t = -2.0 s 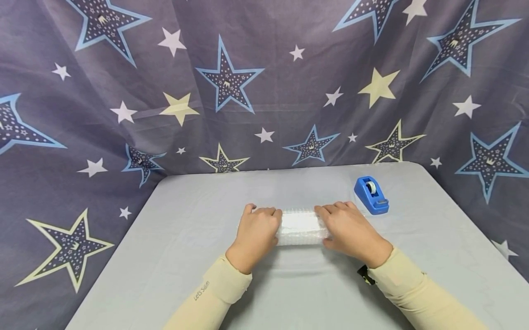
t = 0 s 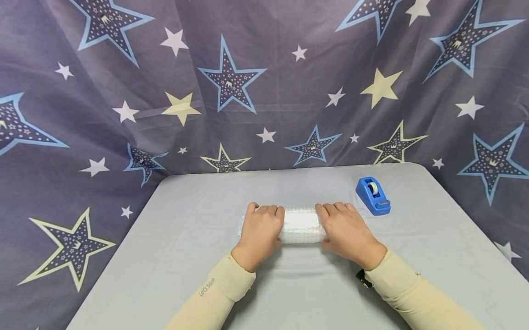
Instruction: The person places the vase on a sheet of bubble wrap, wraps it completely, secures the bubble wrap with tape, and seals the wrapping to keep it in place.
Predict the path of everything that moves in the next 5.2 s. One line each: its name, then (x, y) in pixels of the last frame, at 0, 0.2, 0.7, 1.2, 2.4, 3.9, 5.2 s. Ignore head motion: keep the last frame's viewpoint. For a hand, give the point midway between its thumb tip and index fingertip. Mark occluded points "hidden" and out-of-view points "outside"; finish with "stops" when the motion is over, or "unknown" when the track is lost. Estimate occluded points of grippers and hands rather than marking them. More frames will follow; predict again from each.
white vase in bubble wrap: (302, 224) (302, 225) (302, 231) (303, 236) (303, 233) (301, 229) (302, 236)
left hand: (271, 227) (269, 226) (269, 233) (269, 237) (270, 236) (269, 230) (270, 238)
right hand: (314, 222) (313, 222) (318, 231) (317, 233) (314, 230) (312, 225) (318, 235)

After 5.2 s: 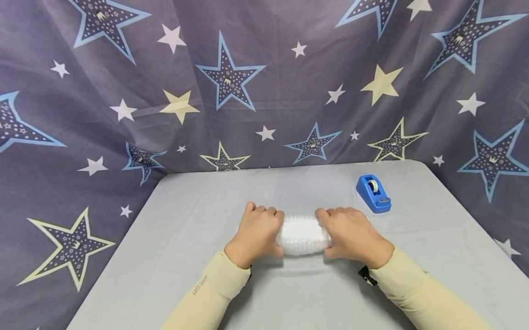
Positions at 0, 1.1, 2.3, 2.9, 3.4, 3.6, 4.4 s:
white vase in bubble wrap: (303, 235) (303, 233) (303, 228) (303, 225) stops
left hand: (270, 236) (276, 235) (275, 227) (276, 223) stops
right hand: (318, 234) (317, 230) (314, 226) (313, 222) (313, 219) stops

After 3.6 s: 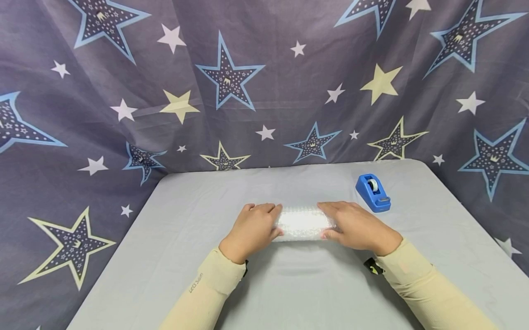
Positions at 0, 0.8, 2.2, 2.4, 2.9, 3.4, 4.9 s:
left hand: (275, 218) (274, 219) (273, 229) (273, 230) (276, 222) stops
right hand: (312, 218) (313, 217) (315, 222) (316, 225) (316, 223) (315, 216) (329, 216)

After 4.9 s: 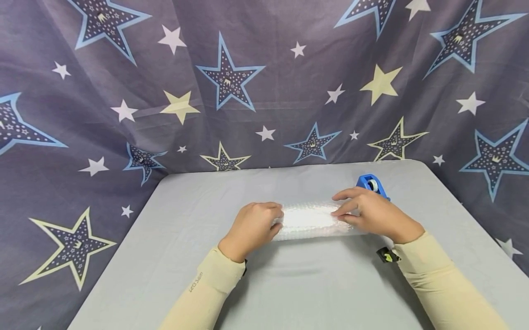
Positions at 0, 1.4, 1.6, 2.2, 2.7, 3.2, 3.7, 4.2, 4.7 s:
right hand: (329, 217) (371, 199) (372, 196) (373, 195) (374, 194) (375, 199) (375, 203) (379, 205) (319, 202)

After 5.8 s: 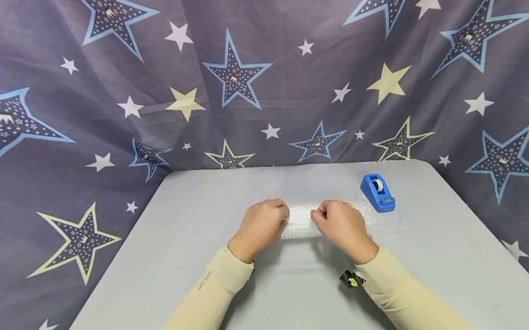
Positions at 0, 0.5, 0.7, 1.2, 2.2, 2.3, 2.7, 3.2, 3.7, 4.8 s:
left hand: (278, 218) (277, 217) (277, 218) (277, 217) (277, 217) (277, 217) (275, 217) (276, 218) (276, 217) (283, 197)
right hand: (311, 216) (312, 218) (312, 219) (314, 221) (316, 222) (317, 223) (317, 224) (316, 229) (319, 236) (303, 233)

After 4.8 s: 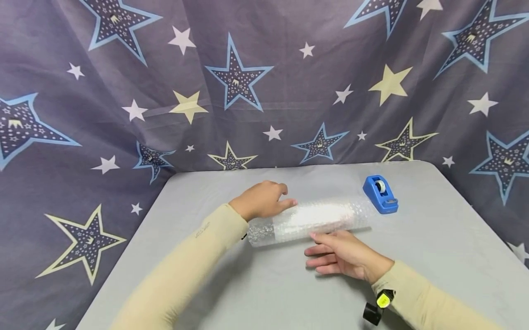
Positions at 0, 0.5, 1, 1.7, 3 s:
left hand: (285, 198) (295, 199) (297, 203) (294, 210) (298, 222)
right hand: (305, 234) (310, 227) (309, 223) (310, 218) (306, 208)

